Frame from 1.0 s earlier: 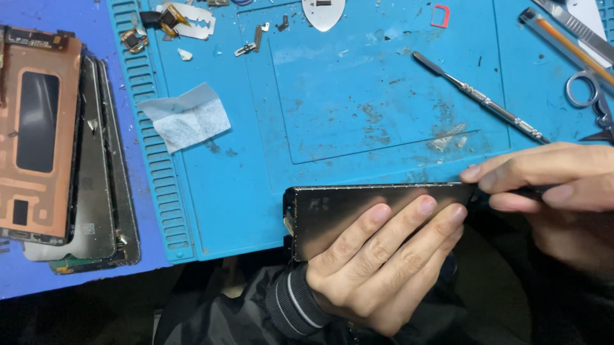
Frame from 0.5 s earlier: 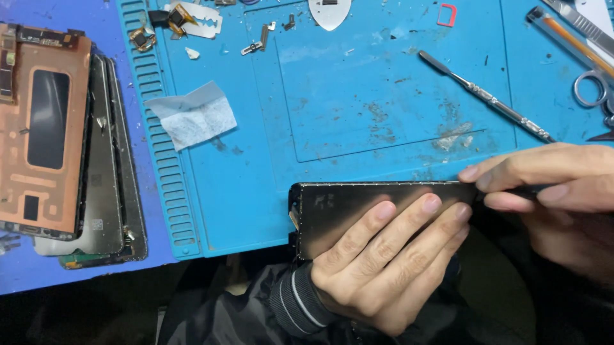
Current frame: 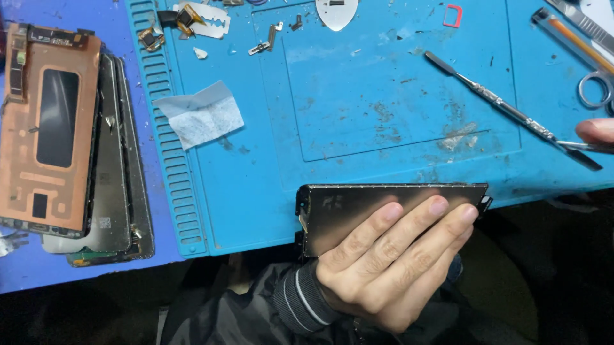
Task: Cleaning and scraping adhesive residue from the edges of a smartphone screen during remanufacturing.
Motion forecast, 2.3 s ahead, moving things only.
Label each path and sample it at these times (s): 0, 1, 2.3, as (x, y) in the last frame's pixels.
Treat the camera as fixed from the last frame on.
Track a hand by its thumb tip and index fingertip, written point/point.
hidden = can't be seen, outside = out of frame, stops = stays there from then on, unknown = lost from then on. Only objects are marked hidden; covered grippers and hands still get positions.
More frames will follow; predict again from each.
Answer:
dark smartphone screen panel: (391, 221) (400, 202) (409, 201)
thin black scraping tool: (593, 148) (485, 143) (491, 88)
left hand: (455, 222)/(463, 225) (467, 215)/(498, 214) (480, 212)/(497, 218)
right hand: (573, 185)/(574, 167) (473, 161)/(462, 161) (501, 114)/(476, 79)

